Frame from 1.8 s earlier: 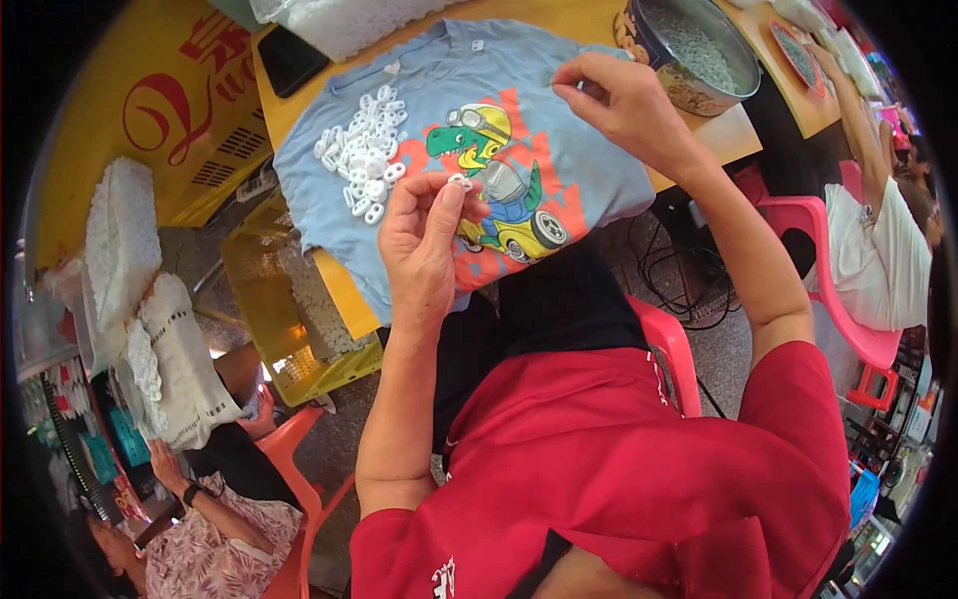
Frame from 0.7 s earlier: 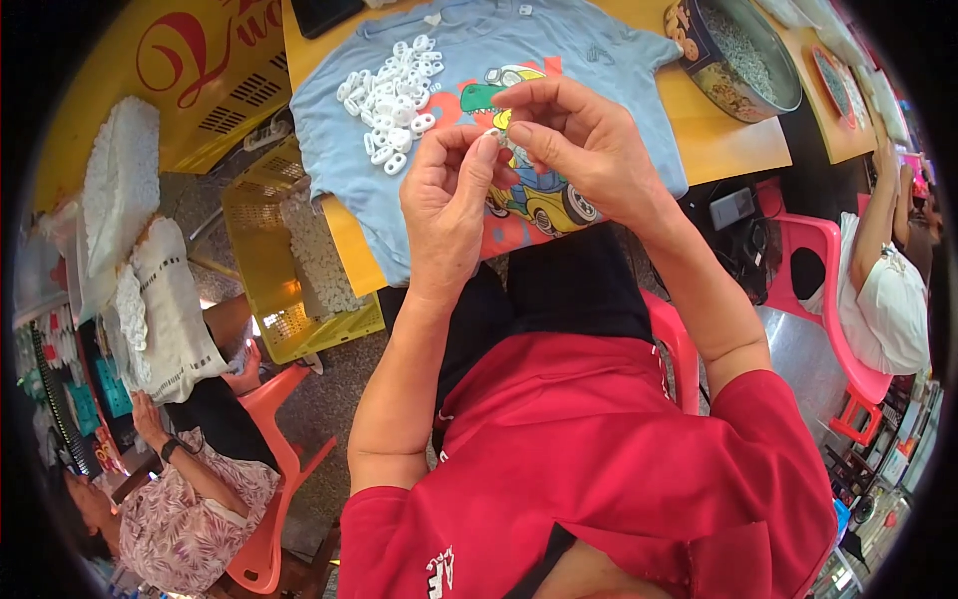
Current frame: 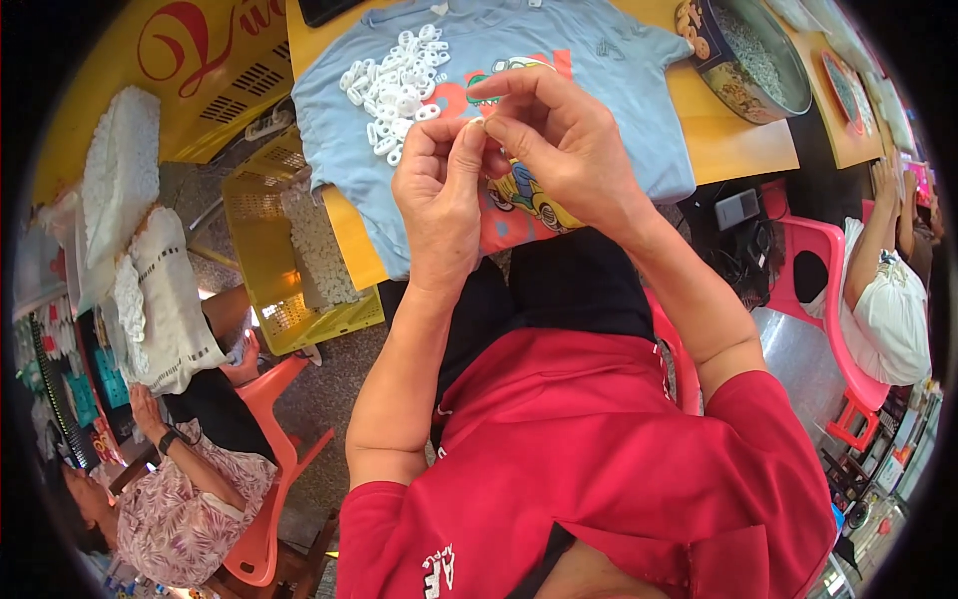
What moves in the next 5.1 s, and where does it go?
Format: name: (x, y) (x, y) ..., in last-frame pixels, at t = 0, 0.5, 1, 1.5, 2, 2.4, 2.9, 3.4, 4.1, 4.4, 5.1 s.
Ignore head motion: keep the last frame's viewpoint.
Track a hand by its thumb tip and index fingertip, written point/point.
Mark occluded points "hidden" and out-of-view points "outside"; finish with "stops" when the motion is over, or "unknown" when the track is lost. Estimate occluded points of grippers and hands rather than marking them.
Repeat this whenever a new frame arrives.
small white plastic cord-lock insert: (477, 123) (485, 113) (512, 121) (544, 144) (546, 142) (533, 137) (534, 144) (538, 159) (520, 143) (529, 144) hidden
left hand: (475, 127)/(478, 127) (474, 116)/(481, 116) (500, 119)/(505, 123) (535, 146)/(548, 164) (540, 149)/(543, 169) (517, 131)/(531, 158) (518, 147)/(528, 173) (531, 165)/(535, 186) (507, 146)/(524, 174) (520, 152)/(536, 173) (512, 126)/(527, 161)
right hand: (494, 126)/(477, 92) (518, 106)/(505, 96) (542, 128)/(548, 109) (573, 168)/(576, 152) (567, 163)/(564, 154) (563, 155)/(569, 149) (560, 164)/(568, 151) (560, 179)/(571, 176) (540, 155)/(551, 138) (546, 146)/(559, 154) (583, 92)/(570, 121)

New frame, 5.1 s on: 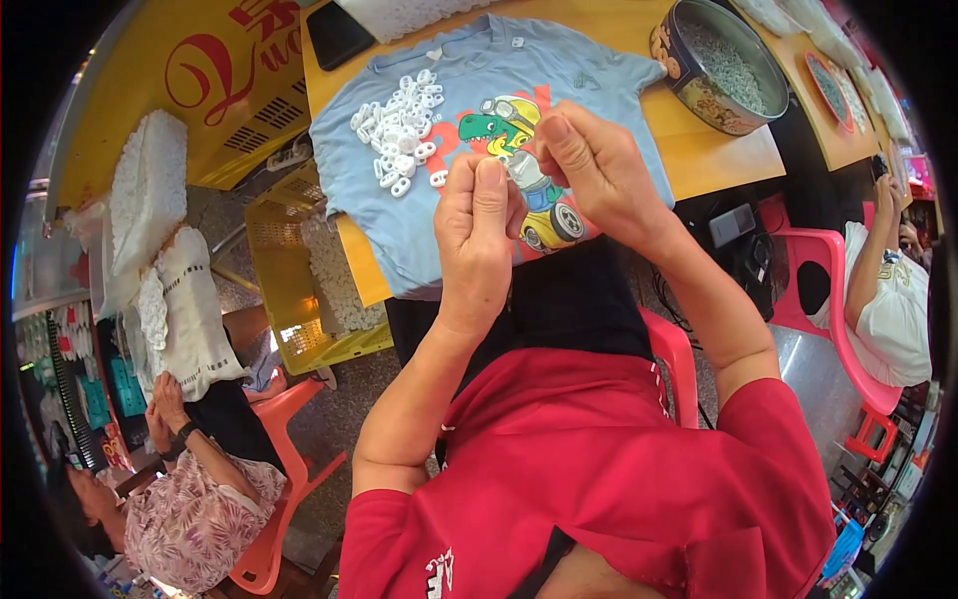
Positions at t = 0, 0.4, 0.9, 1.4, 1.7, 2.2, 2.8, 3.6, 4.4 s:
small white plastic cord-lock insert: hidden hidden (521, 178) (491, 165) (501, 172) (492, 186) (490, 231) (398, 228) (416, 208)
tiny metal spring: hidden hidden hidden (504, 168) (513, 174) (504, 182) (460, 201) (408, 226) (427, 206)
left hand: (489, 157)/(505, 188) (497, 182)/(510, 205) (515, 186)/(523, 201) (490, 176)/(504, 179) (503, 184)/(504, 191) (494, 201)/(483, 190) (490, 239)/(482, 238) (393, 237)/(398, 232) (413, 217)/(418, 213)
right hand: (549, 123)/(545, 150) (520, 176)/(527, 186) (532, 179)/(535, 182) (524, 173)/(515, 168) (527, 183)/(517, 170) (517, 195)/(510, 186) (507, 222)/(511, 222) (446, 177)/(445, 162) (458, 191)/(453, 175)

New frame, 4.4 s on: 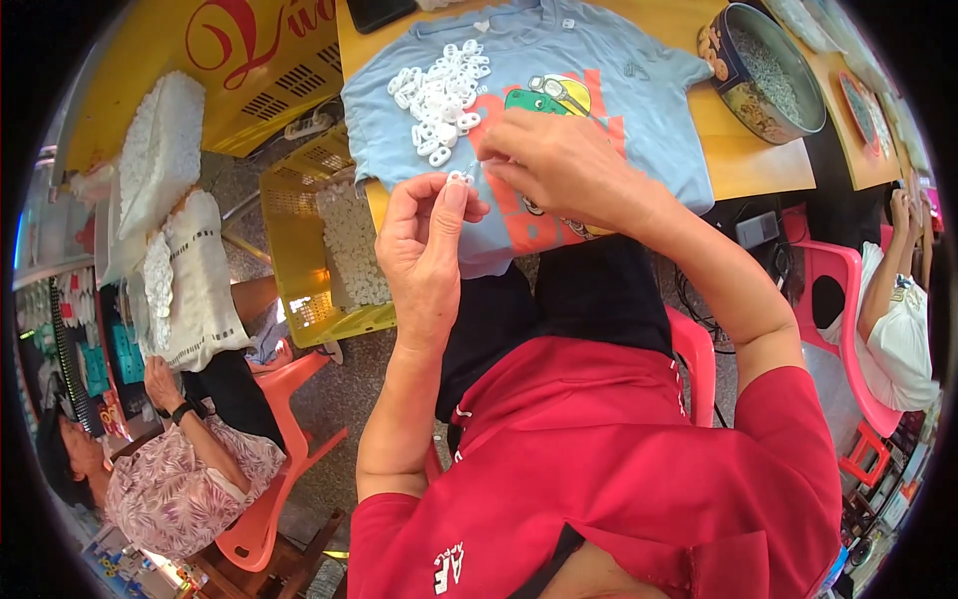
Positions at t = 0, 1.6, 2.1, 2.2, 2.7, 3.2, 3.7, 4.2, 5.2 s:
small white plastic cord-lock insert: (458, 178) (532, 143) (531, 144) (530, 145) (531, 156) (535, 185) (525, 193) (526, 142) (532, 153)
white oval two-hole cord-lock shell: hidden (552, 120) (538, 130) (536, 133) (537, 144) (539, 169) (527, 184) (528, 135) (537, 150)
left hand: (456, 187)/(459, 184) (536, 153)/(530, 155) (533, 155)/(527, 163) (535, 156)/(525, 162) (536, 166)/(522, 155) (540, 192)/(542, 122) (538, 202)/(547, 137) (525, 163)/(496, 124) (522, 173)/(515, 153)
right hand: (499, 166)/(495, 149) (576, 116)/(565, 116) (555, 136)/(551, 125) (554, 140)/(551, 129) (564, 143)/(544, 135) (566, 165)/(542, 157) (554, 191)/(536, 182) (551, 130)/(528, 123) (554, 164)/(540, 129)

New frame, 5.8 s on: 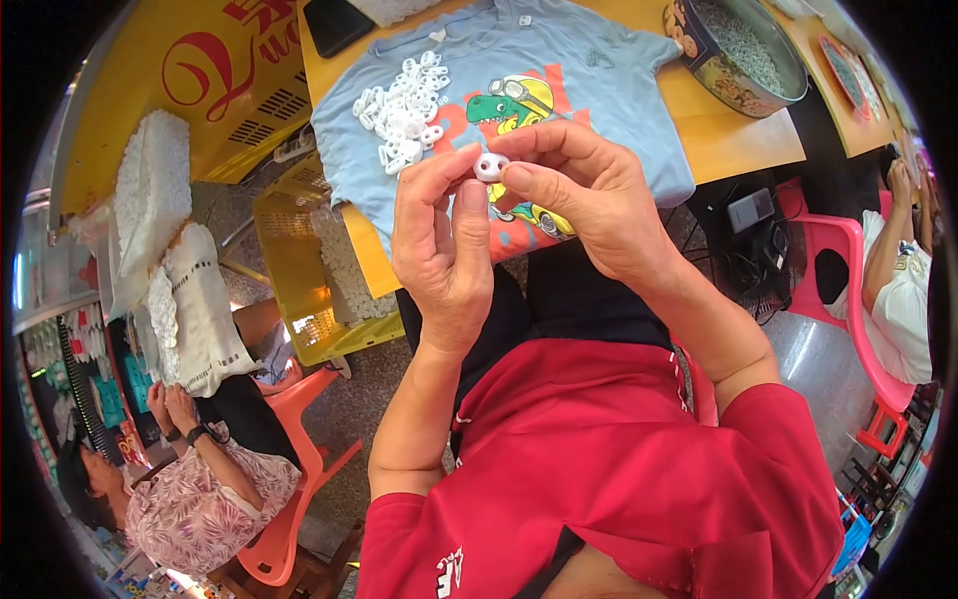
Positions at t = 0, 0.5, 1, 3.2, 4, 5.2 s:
small white plastic cord-lock insert: (489, 169) (497, 168) (507, 163) (506, 162) (517, 160) (604, 76)
white oval two-hole cord-lock shell: (491, 166) (498, 164) (509, 160) (508, 161) (517, 159) (604, 76)
left hand: (475, 187)/(471, 151) (484, 184)/(485, 173) (501, 183)/(492, 179) (527, 186)/(501, 160) (532, 198)/(519, 184) (511, 167)/(514, 153)
right hand: (517, 175)/(496, 149) (520, 164)/(499, 142) (531, 156)/(499, 141) (537, 152)/(507, 147) (550, 149)/(516, 147) (633, 69)/(608, 58)

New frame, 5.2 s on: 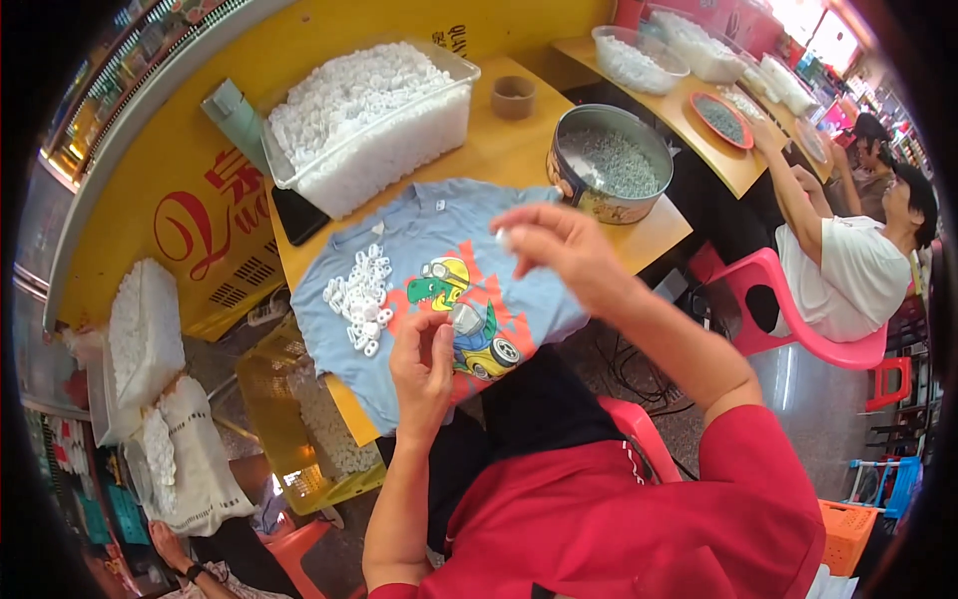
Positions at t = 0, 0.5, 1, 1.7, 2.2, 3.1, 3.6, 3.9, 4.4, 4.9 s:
small white plastic cord-lock insert: (503, 238) (514, 89) hidden hidden hidden hidden hidden hidden hidden hidden
white oval two-hole cord-lock shell: (503, 238) (514, 89) hidden hidden hidden hidden hidden hidden hidden hidden
small white plastic cord-lock insert: (377, 228) (377, 228) (377, 228) hidden hidden hidden (454, 307) (460, 314) stops
left hand: (445, 330)/(446, 318) (448, 323)/(449, 318) (430, 318)/(442, 317) (463, 323)/(466, 337) (468, 326)/(465, 338) (454, 326)/(460, 326) (455, 319)/(448, 293) (458, 325)/(454, 321) (461, 327)/(459, 322) (465, 322)/(466, 321)
right hand: (513, 238)/(497, 231) (540, 37)/(536, 39) (492, 205)/(489, 200) (384, 234)/(385, 226) (375, 231)/(368, 227) (429, 207)/(422, 206) (465, 298)/(464, 293) (472, 307)/(468, 306) (474, 315)/(465, 307) (509, 261)/(507, 250)

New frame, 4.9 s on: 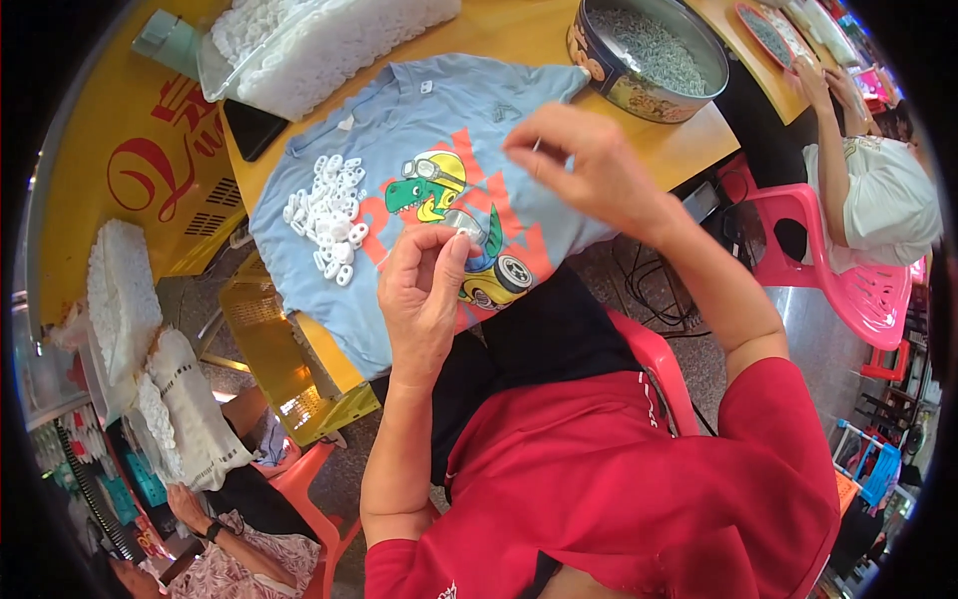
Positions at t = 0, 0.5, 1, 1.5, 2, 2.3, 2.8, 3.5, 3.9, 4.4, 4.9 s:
small white plastic cord-lock insert: (463, 232) (479, 243) (481, 243) (453, 238) (451, 243) (453, 246) (455, 244) (455, 243) (453, 246) (452, 244) (430, 236)
tiny metal spring: hidden hidden hidden hidden (464, 224) (464, 229) (469, 232) (468, 230) (467, 232) (463, 232) (440, 226)
left hand: (461, 243)/(462, 241) (478, 256)/(471, 254) (475, 257)/(473, 254) (461, 245)/(457, 242) (453, 243)/(453, 239) (458, 246)/(455, 240) (462, 245)/(459, 240) (460, 245)/(459, 243) (459, 246)/(459, 241) (456, 244)/(455, 242) (434, 234)/(436, 235)
right hand: (520, 163)/(518, 148) (529, 121)/(529, 111) (522, 120)/(523, 108) (511, 153)/(503, 144) (471, 221)/(455, 205) (472, 228)/(453, 208) (479, 231)/(453, 210) (476, 229)/(450, 208) (476, 229)/(450, 211) (474, 230)/(445, 208) (449, 220)/(426, 192)

